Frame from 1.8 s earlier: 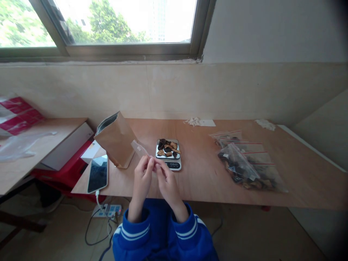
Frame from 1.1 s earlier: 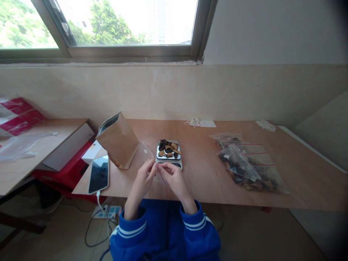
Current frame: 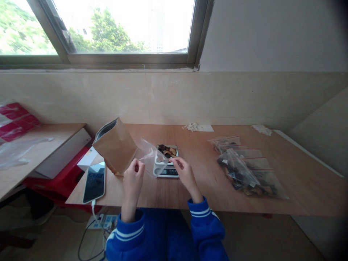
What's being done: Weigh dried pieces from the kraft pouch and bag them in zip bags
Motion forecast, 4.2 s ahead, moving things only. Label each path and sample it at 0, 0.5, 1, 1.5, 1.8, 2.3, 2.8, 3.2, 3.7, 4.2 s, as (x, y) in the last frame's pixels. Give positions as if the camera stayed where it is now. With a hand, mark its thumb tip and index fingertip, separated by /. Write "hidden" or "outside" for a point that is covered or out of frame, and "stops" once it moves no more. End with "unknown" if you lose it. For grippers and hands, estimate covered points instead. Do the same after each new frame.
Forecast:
clear zip bag with red seal: (152, 157) (146, 167) stops
left hand: (141, 162)/(140, 171) (143, 163)/(141, 172) (145, 163)/(144, 173) stops
right hand: (174, 159)/(171, 160) (175, 160)/(174, 156) (179, 157)/(177, 157) (175, 159)/(175, 159) (177, 157)/(175, 157) (176, 153)/(171, 151) (183, 154)/(181, 154) (163, 149)/(161, 148) (159, 159)/(158, 153) (166, 153)/(165, 151)

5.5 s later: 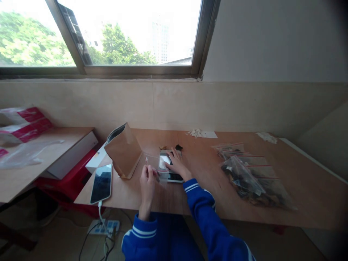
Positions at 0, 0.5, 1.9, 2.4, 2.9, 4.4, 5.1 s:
clear zip bag with red seal: (157, 170) (157, 170) (172, 179) (177, 178) (178, 180) (175, 170) (174, 173)
bunch of dried brown pieces: hidden hidden (173, 183) (176, 183) (178, 183) (175, 174) (174, 177)
left hand: (150, 166)/(155, 174) (150, 167)/(154, 175) (157, 169)/(156, 168) (158, 170)/(159, 170) (160, 172)/(160, 173) (173, 165)/(175, 164) (170, 166)/(170, 167)
right hand: (165, 163)/(167, 152) (170, 154)/(171, 159) (182, 170)/(175, 172) (197, 170)/(192, 171) (200, 170)/(196, 172) (178, 163)/(173, 166) (176, 168)/(173, 166)

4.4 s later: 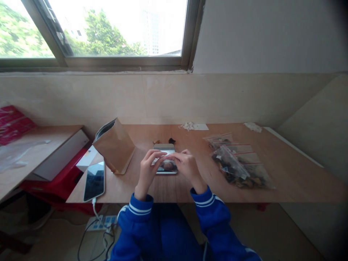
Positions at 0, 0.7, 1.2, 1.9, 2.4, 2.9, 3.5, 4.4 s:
clear zip bag with red seal: (166, 162) (166, 165) (164, 165) (156, 166) (165, 165) (228, 163) stops
bunch of dried brown pieces: (167, 166) (166, 169) (164, 171) (156, 170) (165, 171) (225, 172) (224, 169) (224, 169)
white digital kitchen scale: (165, 158) (165, 158) (165, 158) (165, 158) (165, 158) (165, 158) (168, 156) (172, 154)
left hand: (164, 157)/(166, 156) (162, 158)/(162, 159) (157, 158)/(158, 159) (139, 158)/(143, 163) (150, 151)/(153, 156) (156, 177)/(147, 158) unknown
right hand: (170, 155)/(165, 158) (168, 160)/(165, 159) (166, 158)/(165, 161) (167, 162)/(163, 165) (182, 161)/(177, 167) (239, 172)/(239, 172) (211, 174)/(211, 166) (210, 175)/(209, 169)

